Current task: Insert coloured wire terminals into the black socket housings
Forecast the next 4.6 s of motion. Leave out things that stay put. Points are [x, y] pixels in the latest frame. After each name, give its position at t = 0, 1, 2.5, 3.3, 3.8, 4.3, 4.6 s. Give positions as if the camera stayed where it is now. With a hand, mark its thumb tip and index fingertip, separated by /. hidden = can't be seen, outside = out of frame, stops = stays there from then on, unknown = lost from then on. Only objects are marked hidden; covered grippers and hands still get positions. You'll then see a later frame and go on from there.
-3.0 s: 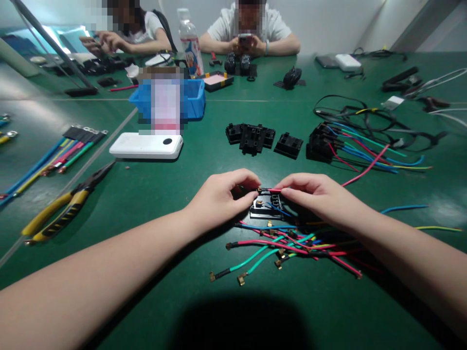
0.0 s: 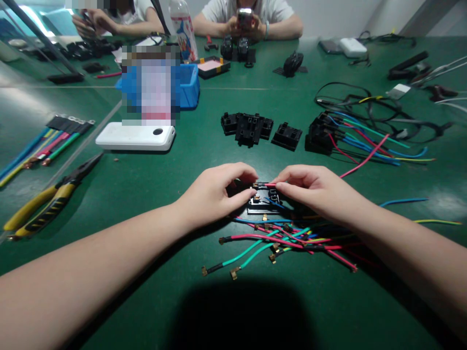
black socket housing with blue lead: [263, 199] [261, 194] [263, 189] [264, 189] [264, 191] [264, 189] [261, 187]
red wire with brass terminal: [341, 176] [343, 177] [353, 179] [352, 179] [349, 181] [347, 187] [350, 191]
left hand: [254, 192]/[256, 183] [256, 189]/[251, 178] [252, 200]/[266, 177] [250, 199]/[266, 176] [247, 200]/[266, 177] [249, 200]/[266, 177] [252, 196]/[263, 176]
right hand: [274, 188]/[273, 194] [281, 194]/[274, 196] [277, 202]/[274, 203] [276, 205]/[272, 203] [275, 207]/[278, 209] [277, 207]/[268, 201] [279, 205]/[262, 196]

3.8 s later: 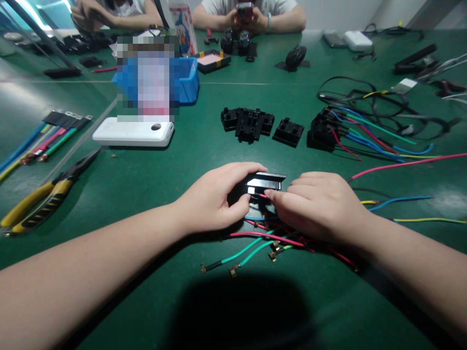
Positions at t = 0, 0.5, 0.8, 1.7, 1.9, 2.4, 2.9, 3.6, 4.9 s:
black socket housing with blue lead: [264, 188] [264, 186] [262, 184] [255, 191] [253, 193] stops
red wire with brass terminal: [353, 178] [350, 183] [353, 188] [347, 180] [347, 181] [346, 179] [344, 180] [344, 181] [344, 176]
left hand: [247, 197]/[267, 174] [249, 197]/[267, 173] [251, 193]/[264, 173] [249, 177]/[253, 178] [247, 176]/[251, 174] [230, 177]/[240, 178] [236, 180]/[246, 177] [238, 184]/[251, 179] [245, 176]/[249, 170]
right hand: [275, 204]/[278, 207] [277, 205]/[268, 199] [280, 203]/[263, 193] [282, 188]/[270, 181] [282, 189]/[270, 183] [283, 190]/[270, 186] [281, 194]/[279, 197] [279, 195]/[282, 202] [284, 190]/[265, 184]

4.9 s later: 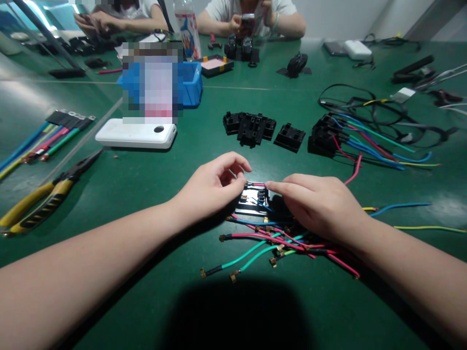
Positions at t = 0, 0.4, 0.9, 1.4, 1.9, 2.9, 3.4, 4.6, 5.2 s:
left hand: [247, 180]/[251, 174] [249, 181]/[255, 179] [250, 181]/[255, 180] [250, 180]/[253, 181] [247, 177]/[253, 182] [249, 179]/[255, 182] stops

